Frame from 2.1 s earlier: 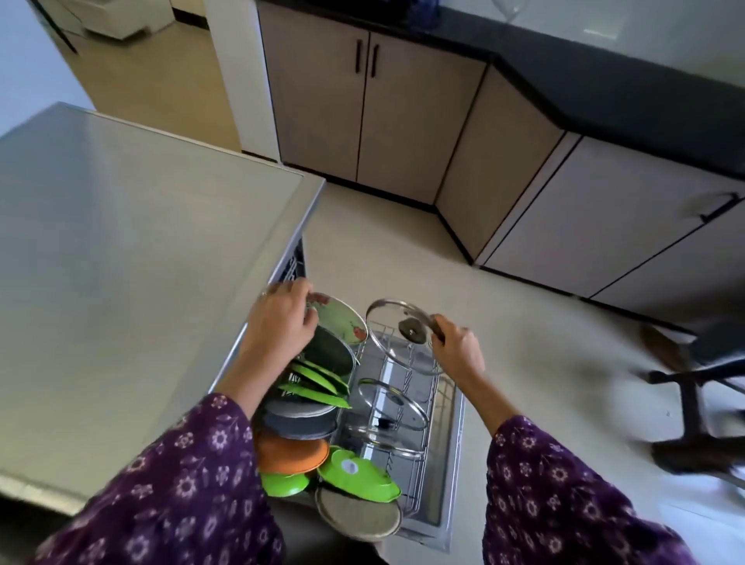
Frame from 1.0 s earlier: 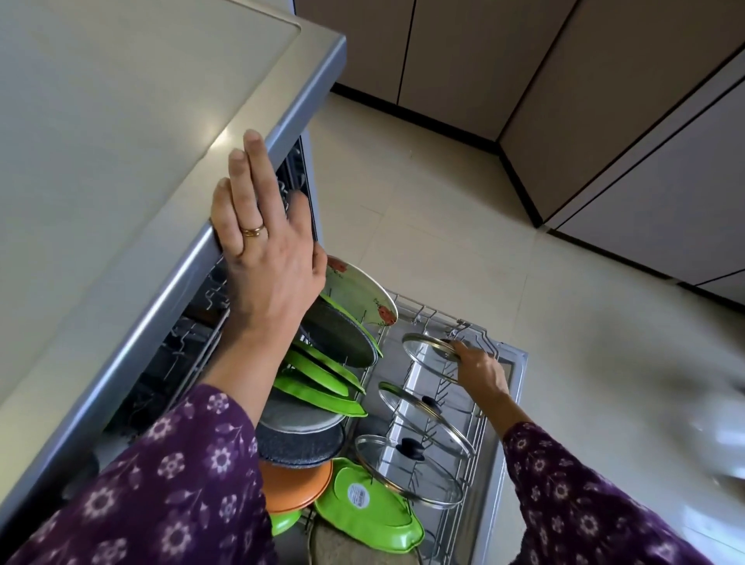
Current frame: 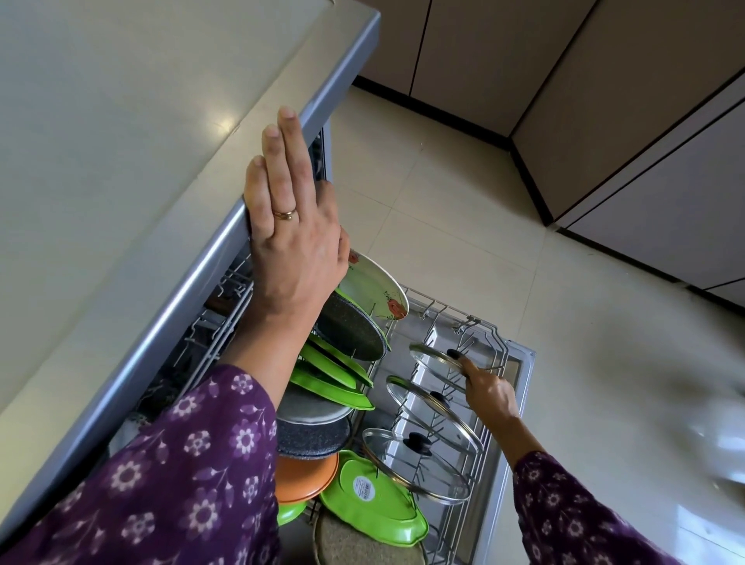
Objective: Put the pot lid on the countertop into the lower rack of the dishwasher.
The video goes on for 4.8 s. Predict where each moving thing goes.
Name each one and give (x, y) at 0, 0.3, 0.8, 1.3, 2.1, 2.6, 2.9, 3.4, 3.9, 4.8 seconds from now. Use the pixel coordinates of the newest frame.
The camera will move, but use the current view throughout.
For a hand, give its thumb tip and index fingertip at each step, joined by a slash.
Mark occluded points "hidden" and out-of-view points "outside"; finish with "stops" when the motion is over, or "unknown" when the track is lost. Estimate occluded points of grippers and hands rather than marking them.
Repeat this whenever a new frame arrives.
left hand: (337, 222)/(316, 205) (338, 221)/(316, 204) (336, 221)/(313, 206) (338, 217)/(311, 197) (341, 210)/(309, 183) (334, 220)/(307, 197) stops
right hand: (472, 382)/(456, 352) (477, 377)/(462, 356) (466, 379)/(456, 356) (465, 369)/(451, 347) (478, 371)/(472, 357) (485, 372)/(476, 360) (475, 368)/(467, 358) (481, 368)/(473, 357) (485, 377)/(476, 362) (475, 378)/(465, 365)

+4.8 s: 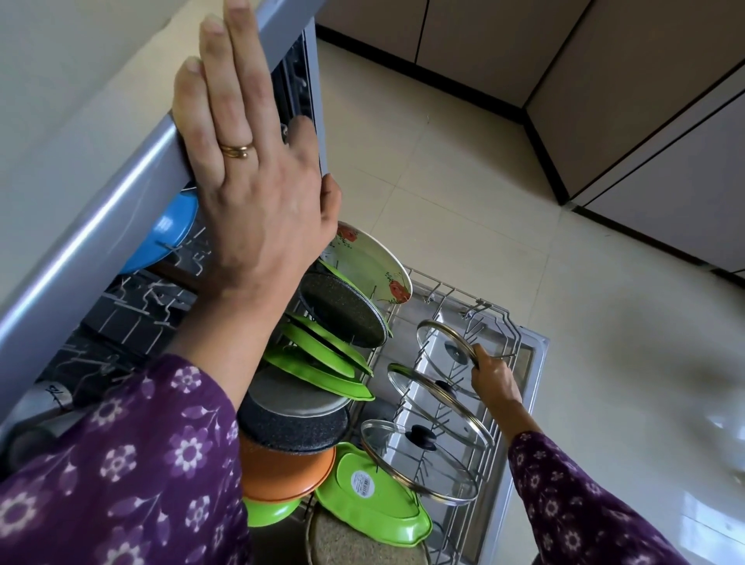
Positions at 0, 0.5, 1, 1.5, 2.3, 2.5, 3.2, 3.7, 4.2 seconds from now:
left hand: (320, 168)/(282, 140) (329, 192)/(285, 160) outside unknown
right hand: (485, 367)/(474, 353) (459, 354)/(475, 334) (361, 334)/(362, 298) unknown

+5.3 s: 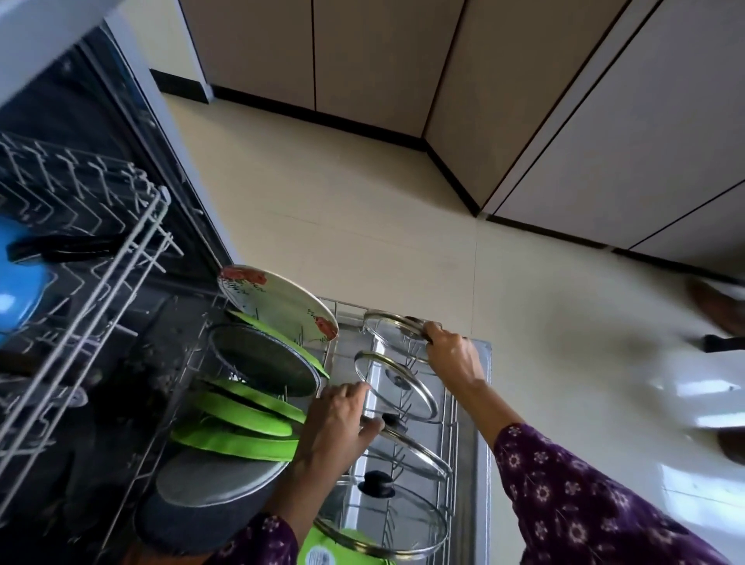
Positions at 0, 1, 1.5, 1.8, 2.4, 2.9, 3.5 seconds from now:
left hand: (385, 409)/(370, 377) (379, 434)/(366, 405) unknown
right hand: (440, 339)/(429, 330) (432, 363)/(426, 330) outside outside outside outside (477, 495)/(482, 497)

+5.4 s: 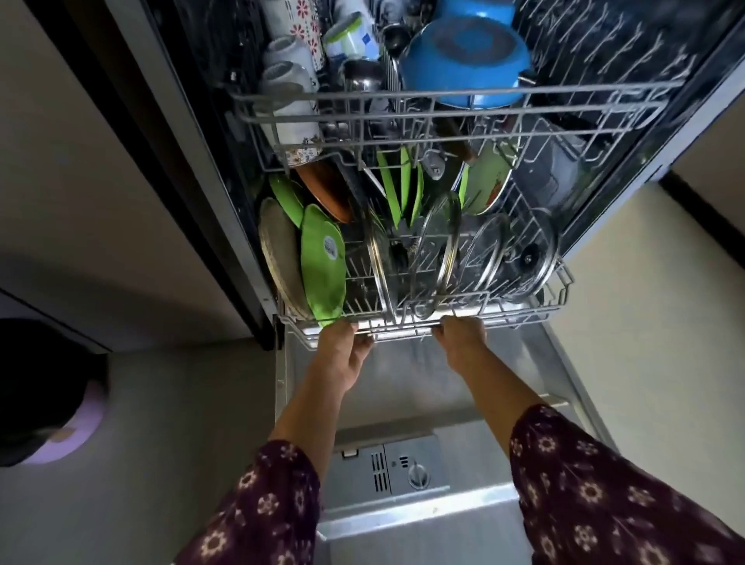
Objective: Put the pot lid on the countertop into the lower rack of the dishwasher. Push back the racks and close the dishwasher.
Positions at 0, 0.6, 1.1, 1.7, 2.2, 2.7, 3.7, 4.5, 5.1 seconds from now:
lower wire dishwasher rack: (413, 250) (404, 221) (404, 228) (412, 236) (412, 236) (412, 236) (412, 236) hidden hidden
steel dishwasher door: (431, 460) (431, 460) (431, 460) (431, 460) (431, 460) (453, 464) (535, 358) (474, 194) (481, 167)
left hand: (357, 331)/(361, 322) (354, 286)/(356, 280) (365, 317)/(368, 310) outside outside outside unknown
right hand: (435, 332)/(444, 310) (425, 281)/(437, 267) (427, 291)/(427, 293) outside outside outside outside outside outside

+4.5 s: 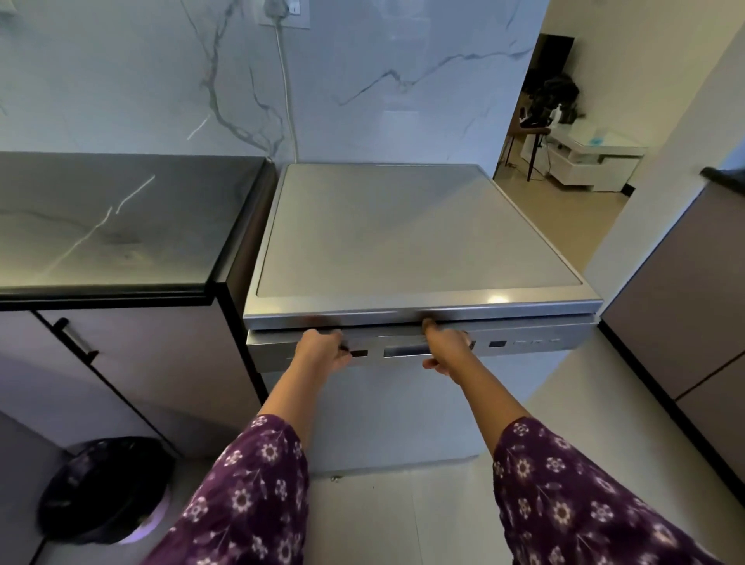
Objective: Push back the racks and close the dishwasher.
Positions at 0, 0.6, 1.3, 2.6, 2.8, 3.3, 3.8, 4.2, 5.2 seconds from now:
steel dishwasher door: (413, 390) (411, 384) (408, 382) hidden hidden hidden (410, 367) stops
left hand: (345, 340)/(336, 343) (351, 293)/(345, 323) (361, 289)/(346, 335) (299, 231)/(283, 212) (297, 238)/(283, 204) (288, 230)/(286, 202) (277, 277)/(281, 260) (259, 326)/(280, 299) (245, 332)/(277, 287)
right hand: (431, 319)/(444, 341) (439, 288)/(432, 305) (436, 288)/(435, 312) (304, 49)/(294, 5) (303, 61)/(294, 10) (312, 85)/(307, 39) (325, 199)/(334, 163) (331, 338)/(326, 311) (328, 389)/(318, 340)

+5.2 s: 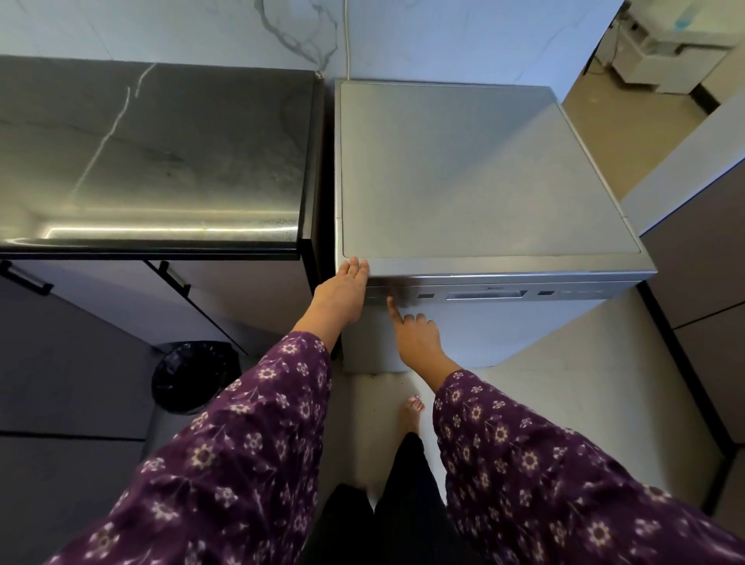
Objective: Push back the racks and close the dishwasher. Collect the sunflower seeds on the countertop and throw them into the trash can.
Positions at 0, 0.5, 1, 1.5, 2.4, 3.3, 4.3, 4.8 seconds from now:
left hand: (342, 293)/(364, 251) (344, 298)/(364, 253) (344, 297)/(364, 252) (341, 297)/(365, 253) (341, 298)/(364, 253) (314, 280)/(316, 253) outside outside
right hand: (402, 334)/(393, 294) (410, 329)/(393, 291) (413, 331)/(390, 290) (395, 324)/(373, 290) (406, 350)/(380, 306) (389, 274)/(385, 261) (31, 190)/(35, 180) outside

